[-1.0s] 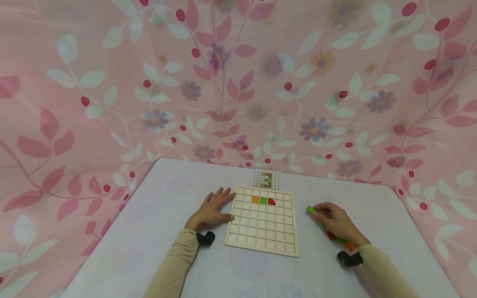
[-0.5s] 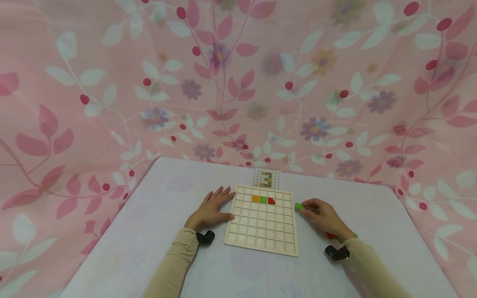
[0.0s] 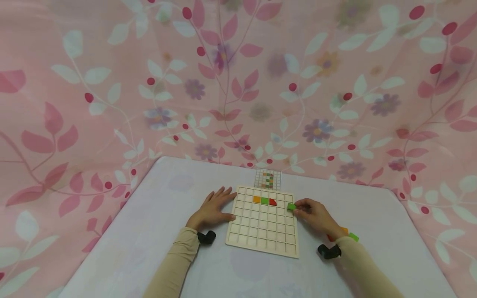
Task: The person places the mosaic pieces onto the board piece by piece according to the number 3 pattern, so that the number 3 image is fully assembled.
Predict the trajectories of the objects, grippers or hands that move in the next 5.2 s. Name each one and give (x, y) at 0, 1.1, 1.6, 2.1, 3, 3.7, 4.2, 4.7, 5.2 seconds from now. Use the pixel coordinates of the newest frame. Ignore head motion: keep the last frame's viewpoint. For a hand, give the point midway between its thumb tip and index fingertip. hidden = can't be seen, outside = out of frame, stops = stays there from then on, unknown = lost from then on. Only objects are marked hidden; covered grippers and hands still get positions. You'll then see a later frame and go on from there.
green square mosaic tile: (291, 207) (278, 209) (274, 209) stops
right hand: (293, 209) (279, 212) (276, 212) (274, 212) (275, 210) (280, 208) (290, 204) (321, 218) (334, 227)

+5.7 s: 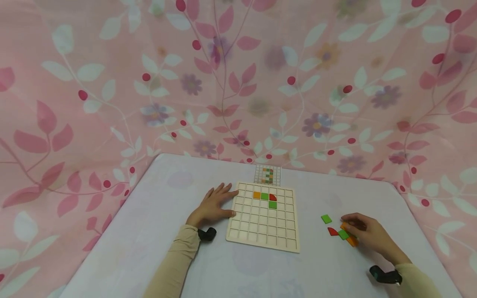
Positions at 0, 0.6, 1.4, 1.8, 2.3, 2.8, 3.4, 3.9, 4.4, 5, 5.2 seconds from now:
orange square mosaic tile: (344, 227) (345, 226) (344, 226) (342, 226) (341, 227) (341, 226) (341, 222) (328, 212) (314, 210) (301, 207) (294, 207)
right hand: (342, 223) (345, 229) (347, 226) (346, 229) (344, 230) (344, 230) (345, 225) (332, 215) (318, 212) (304, 209) (298, 209)

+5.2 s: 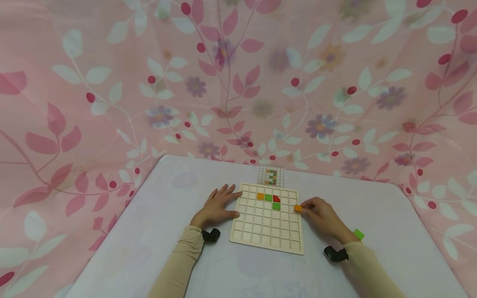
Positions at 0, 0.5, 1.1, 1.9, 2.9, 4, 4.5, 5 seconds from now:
orange square mosaic tile: (298, 209) (288, 208) (279, 211) (276, 213) stops
right hand: (301, 210) (291, 210) (281, 213) (278, 217) (278, 216) (293, 204) (309, 220) (341, 219)

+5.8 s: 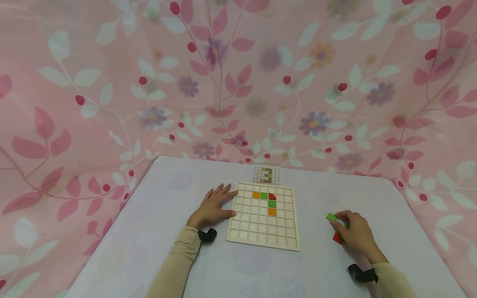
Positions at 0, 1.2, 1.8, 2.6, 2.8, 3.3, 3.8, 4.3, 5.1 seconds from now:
green square mosaic tile: (331, 218) (312, 212) (295, 209) (283, 207) (280, 207) (272, 207) (264, 211) stops
right hand: (334, 221) (316, 213) (298, 210) (286, 208) (283, 208) (273, 209) (265, 213) stops

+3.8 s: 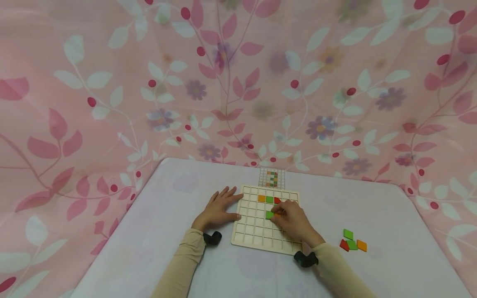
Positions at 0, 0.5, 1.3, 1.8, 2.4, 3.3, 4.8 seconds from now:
right hand: (270, 217) (269, 217) (269, 217) (272, 215) (303, 216) (348, 234) (352, 238)

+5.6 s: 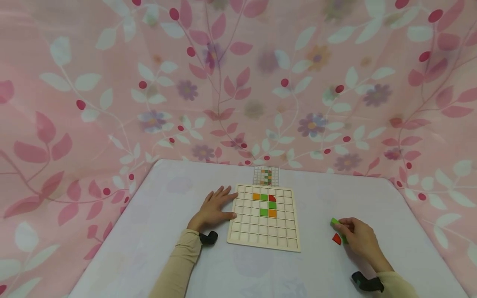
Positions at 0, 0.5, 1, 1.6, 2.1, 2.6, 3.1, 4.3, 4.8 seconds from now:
green square mosaic tile: (335, 222) (323, 218) (312, 217) (297, 216) (282, 217) (273, 220) stops
right hand: (338, 225) (326, 222) (315, 220) (299, 218) (283, 220) (274, 222) (273, 224) (273, 224) (299, 221)

